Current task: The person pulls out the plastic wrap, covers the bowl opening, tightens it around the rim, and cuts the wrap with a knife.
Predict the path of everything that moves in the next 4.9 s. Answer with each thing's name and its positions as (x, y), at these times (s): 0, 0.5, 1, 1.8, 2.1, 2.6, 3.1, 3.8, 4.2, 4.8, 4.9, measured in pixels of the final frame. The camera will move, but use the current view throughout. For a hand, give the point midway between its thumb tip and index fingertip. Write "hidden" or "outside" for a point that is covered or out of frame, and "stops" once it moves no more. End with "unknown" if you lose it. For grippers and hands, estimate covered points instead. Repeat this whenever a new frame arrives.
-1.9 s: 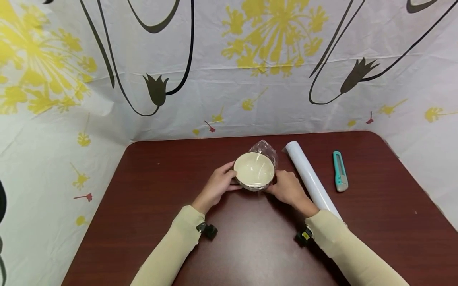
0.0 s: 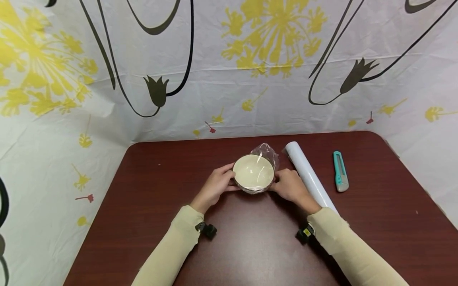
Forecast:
right hand: (273, 186) (277, 186) (280, 154) (273, 165) (274, 168) (276, 159) (275, 170) (277, 171) (275, 166) (273, 170) (274, 171)

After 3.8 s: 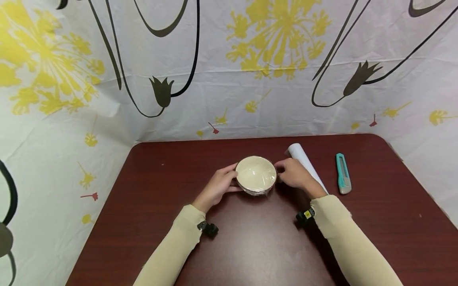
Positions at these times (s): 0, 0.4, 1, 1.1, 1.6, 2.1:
right hand: (279, 173) (277, 167) (276, 171) (276, 172) (271, 185) (270, 179)

